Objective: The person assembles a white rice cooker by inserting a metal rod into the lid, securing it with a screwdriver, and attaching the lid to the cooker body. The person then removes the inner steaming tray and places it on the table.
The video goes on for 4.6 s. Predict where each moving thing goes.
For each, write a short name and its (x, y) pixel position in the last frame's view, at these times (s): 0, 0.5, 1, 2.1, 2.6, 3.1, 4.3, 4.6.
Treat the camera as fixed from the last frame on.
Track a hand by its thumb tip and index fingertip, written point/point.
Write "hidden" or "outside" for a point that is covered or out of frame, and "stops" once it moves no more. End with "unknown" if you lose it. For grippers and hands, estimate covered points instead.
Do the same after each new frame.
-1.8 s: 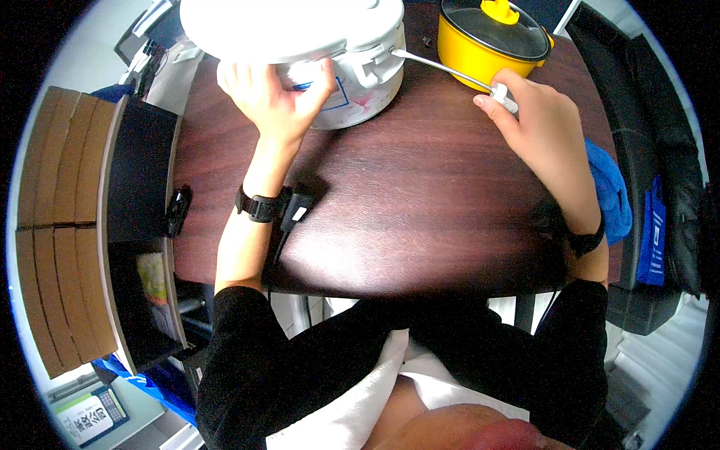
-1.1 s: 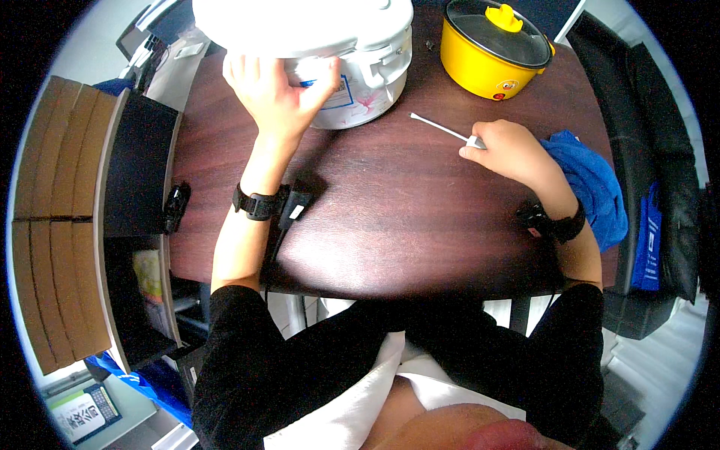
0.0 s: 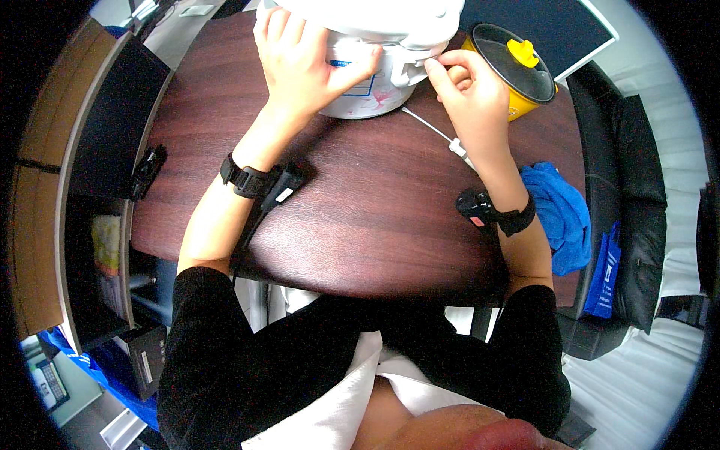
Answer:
white rice cooker lid: (366, 13) (366, 13) (366, 13) (366, 13) (366, 13) (366, 13) (371, 2) outside
left hand: (371, 54)/(335, 1) (371, 54)/outside (368, 52)/outside (367, 51)/outside (366, 52)/(335, 2) (362, 51)/(333, 3) (361, 39)/(317, 1) (319, 12)/outside
right hand: (430, 66)/(440, 69) (431, 66)/(444, 64) (428, 64)/(442, 69) (428, 64)/(442, 66) (429, 61)/(435, 68) (430, 60)/(427, 72) (409, 74)/(458, 42) (379, 72)/(453, 25)

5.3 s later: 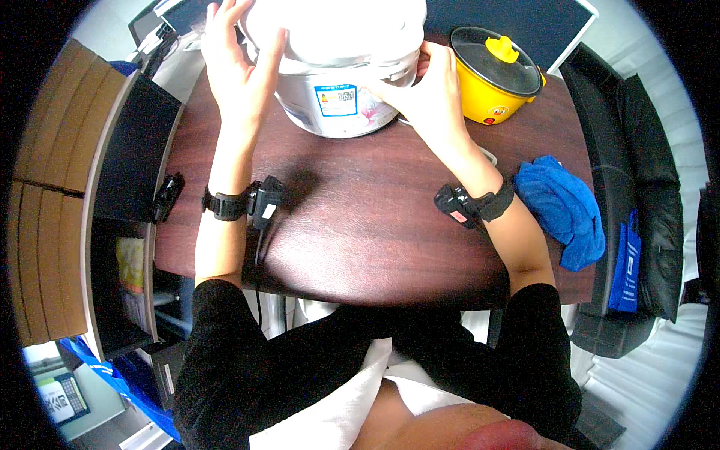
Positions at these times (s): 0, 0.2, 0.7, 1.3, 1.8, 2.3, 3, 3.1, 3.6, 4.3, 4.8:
white rice cooker body: (340, 92) (340, 93) (343, 92) (342, 93) (345, 91) (319, 96) (319, 96) (321, 95) (323, 95) (326, 95) (342, 89)
white rice cooker lid: (334, 26) (334, 27) (336, 27) (335, 26) (336, 25) outside outside outside outside stops
round inner steaming tray: hidden hidden hidden hidden hidden (274, 49) (274, 49) (274, 49) (274, 49) (274, 49) (291, 47)
left hand: (275, 33)/(243, 4) (274, 36)/(248, 4) (281, 36)/(256, 16) (275, 38)/(251, 17) (263, 33)/(270, 21) (275, 54)/(260, 53) (294, 53)/(284, 45) (298, 53)/(285, 45) (333, 73)/(292, 42) (333, 79)/(298, 41) (376, 88)/(358, 37)
right hand: (368, 84)/(420, 42) (366, 87)/(420, 46) (371, 87)/(421, 48) (377, 85)/(423, 43) outside outside outside outside outside outside outside

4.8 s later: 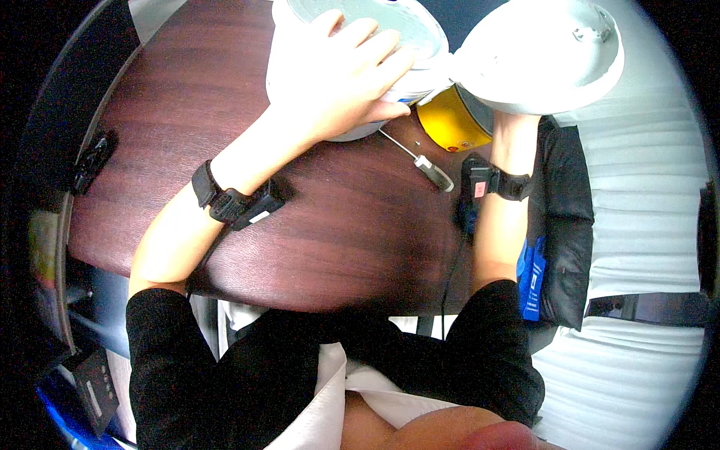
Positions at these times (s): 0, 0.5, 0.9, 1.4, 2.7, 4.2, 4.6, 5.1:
white rice cooker body: (362, 88) (369, 94) (364, 94) (369, 100) (370, 98) (378, 98) (376, 97) (365, 89)
white rice cooker lid: (540, 55) (535, 51) (530, 45) (528, 45) (523, 71) (386, 26) stops
round inner steaming tray: (371, 28) (351, 28) (349, 27) (356, 36) (382, 20) (338, 31) (361, 36) (353, 30)
white plastic hinge cover: (423, 95) (423, 95) (423, 95) (423, 95) (423, 95) (423, 95) (418, 87) (417, 74)
left hand: (399, 100)/(415, 48) (404, 93)/(388, 40) (407, 102)/(407, 45) (415, 113)/(435, 62) (399, 95)/(424, 54) (387, 102)/(362, 70) (342, 91)/(331, 37) (300, 54)/(295, 32)
right hand: (544, 34)/(521, 11) (541, 31)/(517, 9) (539, 25)/(515, 4) (539, 27)/(516, 6) (533, 66)/(518, 45) (487, 18)/outside (430, 77)/(434, 47) (395, 92)/(423, 44)

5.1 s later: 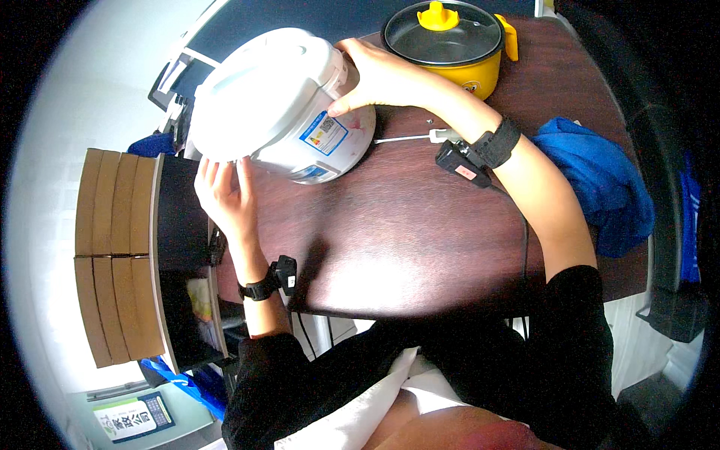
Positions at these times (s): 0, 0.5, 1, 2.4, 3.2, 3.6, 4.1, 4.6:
white rice cooker body: (315, 129) (313, 132) (316, 133) (311, 150) (294, 151) (284, 155) (312, 129) (319, 128)
white rice cooker lid: (263, 92) (263, 92) (263, 92) (263, 92) (263, 92) (244, 108) (250, 87) (251, 78)
round inner steaming tray: (219, 152) (220, 163) (211, 182) (223, 221) (261, 221) stops
white plastic hinge cover: (342, 81) (339, 80) (343, 78) (347, 80) (331, 93) (366, 95) (460, 105) (442, 96)
left hand: (244, 158)/(232, 150) (231, 174)/(218, 159) (204, 221)/(198, 212) (203, 257)/(195, 246) (228, 232)/(222, 219) (265, 168)/(223, 119) (267, 157)/(227, 106) (287, 139)/(237, 87)
right hand: (333, 114)/(335, 48) (331, 112)/(333, 49) (334, 111)/(333, 49) (335, 114)/(329, 52) (306, 129)/(315, 59) (342, 125)/(352, 63) (484, 125)/(476, 86) (676, 282)/(674, 283)

